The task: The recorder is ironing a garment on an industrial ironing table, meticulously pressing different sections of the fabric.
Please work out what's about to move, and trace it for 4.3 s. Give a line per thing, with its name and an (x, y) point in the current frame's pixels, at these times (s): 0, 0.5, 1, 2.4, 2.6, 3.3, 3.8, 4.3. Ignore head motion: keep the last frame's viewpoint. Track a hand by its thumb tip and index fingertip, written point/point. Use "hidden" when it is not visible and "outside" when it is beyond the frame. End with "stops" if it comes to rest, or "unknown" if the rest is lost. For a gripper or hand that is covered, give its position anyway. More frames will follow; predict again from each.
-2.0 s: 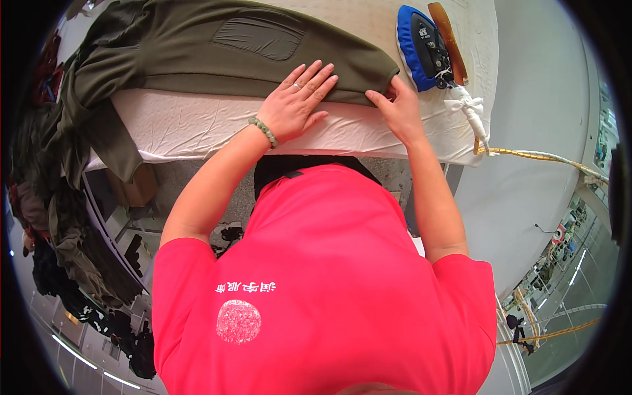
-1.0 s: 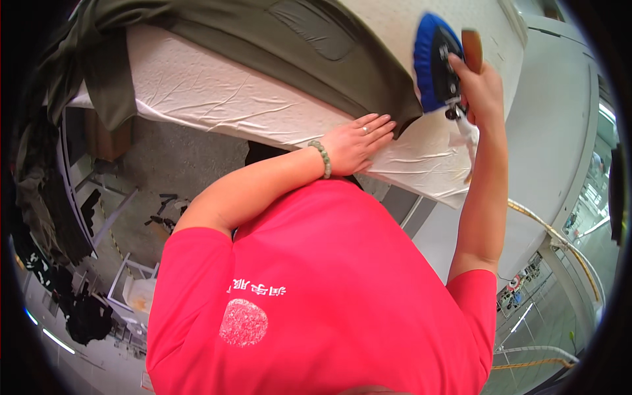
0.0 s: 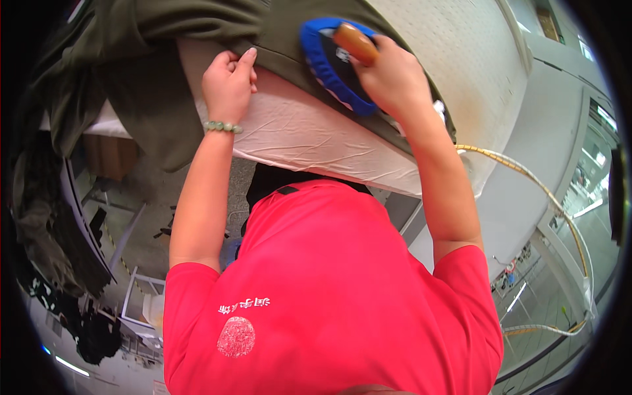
olive green fleece jacket: (188, 22) (226, 22) stops
blue steam iron with wooden handle: (346, 67) (398, 121) (480, 139) (477, 140) (476, 139) (475, 137) stops
left hand: (256, 51)/(251, 66) (275, 71)/(273, 86) (472, 324)/(479, 319) (290, 159)/(286, 145) (271, 140)/(266, 124) (212, 120)/(203, 105) (348, 167)/(357, 147) (417, 174)/(412, 160)
right hand: (363, 60)/(376, 51) (417, 114)/(430, 108) (488, 135)/(488, 148) (486, 132)/(487, 145) (486, 134)/(486, 146) (484, 133)/(484, 143) (490, 136)/(497, 125) (377, 214)/(365, 179)

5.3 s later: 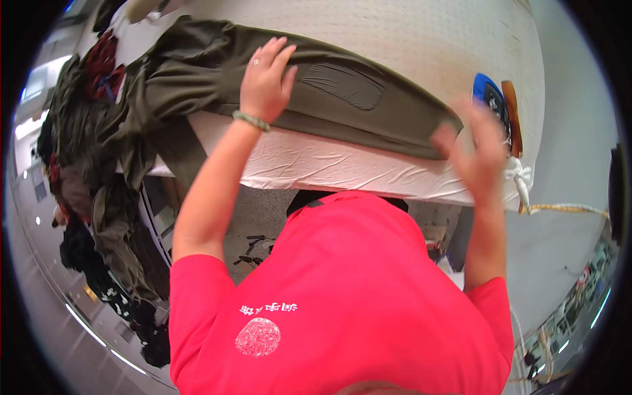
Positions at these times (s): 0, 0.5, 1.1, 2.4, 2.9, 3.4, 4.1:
olive green fleece jacket: (202, 79) (227, 54) (231, 51) outside outside (282, 53) (304, 43)
blue steam iron with wooden handle: (496, 111) (498, 125) (381, 101) (502, 128) stops
left hand: (302, 69)/(298, 47) (340, 51)/(330, 49) (343, 43)/(334, 46) unknown
right hand: (467, 124)/(470, 100) (497, 129)/(509, 136) (390, 109)/(404, 86) (417, 132)/(427, 120) (399, 181)/(396, 163) (368, 117)/(365, 86) (118, 262)/(34, 146)

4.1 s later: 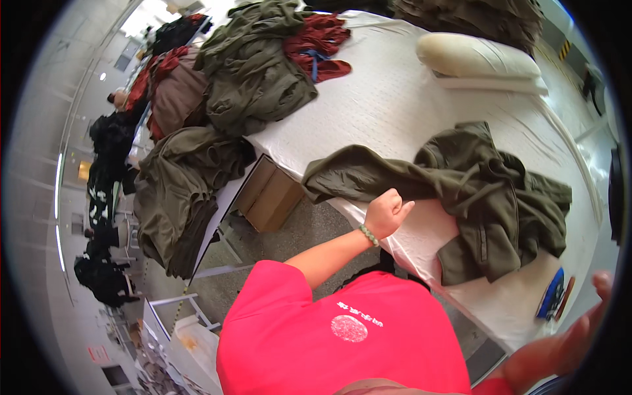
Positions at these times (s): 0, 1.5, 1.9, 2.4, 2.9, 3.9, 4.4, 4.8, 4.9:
left hand: (408, 205)/(392, 210) (439, 154)/(452, 158) (478, 167)/(529, 185) unknown

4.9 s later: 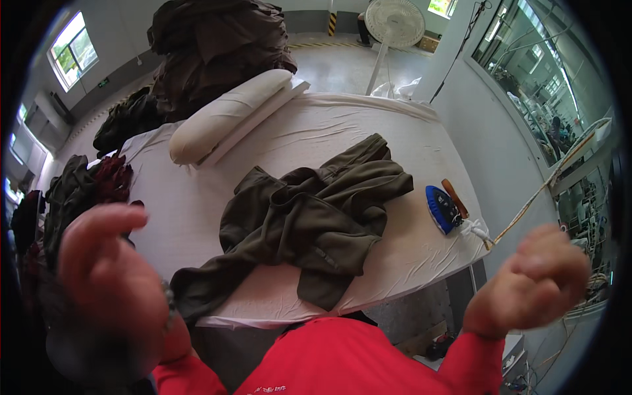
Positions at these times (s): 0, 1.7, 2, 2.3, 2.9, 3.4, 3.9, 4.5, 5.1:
olive green fleece jacket: (306, 219) (340, 157) (307, 70) (324, 182) (320, 217) (328, 207) (327, 206) (324, 195) (313, 198)
left hand: (152, 205)/(152, 177) (175, 112)/(169, 100) (114, 107)/(118, 77) (206, 228)/(203, 229) (221, 272)/(219, 268) (268, 177)/(274, 178) (275, 214)/(280, 189) (208, 213)/(206, 210) (294, 251)/(292, 251)
right hand: (527, 273)/(529, 249) (498, 108)/(489, 110) (464, 60)/(455, 66) (439, 172)/(435, 181) (426, 248)/(428, 248) (421, 235)/(416, 238) (414, 223)/(409, 225) (399, 191)/(398, 195) (409, 213)/(411, 217)

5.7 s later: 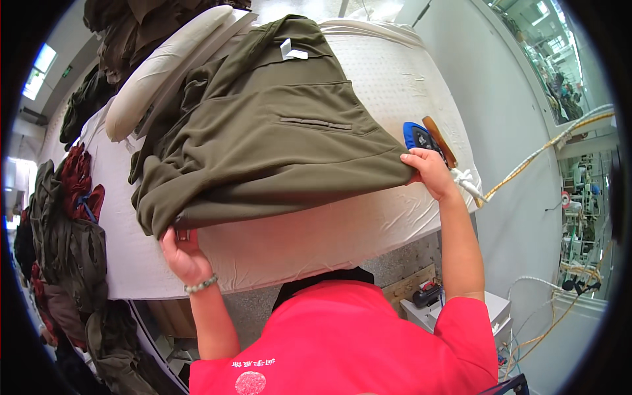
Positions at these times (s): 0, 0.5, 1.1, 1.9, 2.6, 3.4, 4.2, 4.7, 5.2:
olive green fleece jacket: (272, 133) (273, 134) (264, 136) (274, 146) (276, 141) (281, 172) (278, 171) (280, 168) (282, 177)
left hand: (170, 230)/(167, 221) (240, 207)/(231, 204) (263, 185)/(248, 183) (261, 222)/(254, 220) (203, 199)/(208, 178) (253, 234)/(237, 234) (275, 232)/(268, 230) (324, 168)/(312, 144) (270, 174)/(252, 153)
right hand: (402, 156)/(397, 161) (379, 175)/(377, 178) (376, 171)/(374, 176) (377, 179)/(376, 182) (403, 137)/(402, 146) (383, 185)/(387, 188) (364, 193)/(371, 190) (371, 154)/(379, 147) (342, 182)/(339, 151)

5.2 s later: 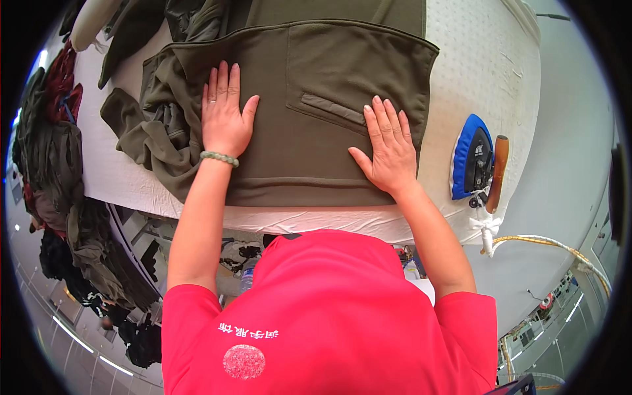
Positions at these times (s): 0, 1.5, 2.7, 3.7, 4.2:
olive green fleece jacket: (281, 104) (276, 102) (268, 109) (248, 102) (259, 101)
blue steam iron with wooden handle: (477, 158) (477, 158) (477, 156) (281, 173) (282, 193)
left hand: (264, 99)/(245, 67) (319, 213)/(319, 201) (241, 208)/(215, 194) (227, 190)/(219, 182) (226, 201)/(225, 196)
right hand: (355, 146)/(368, 107) (351, 209)/(352, 197) (485, 160)/(489, 162) (293, 187)/(285, 158) (303, 204)/(297, 169)

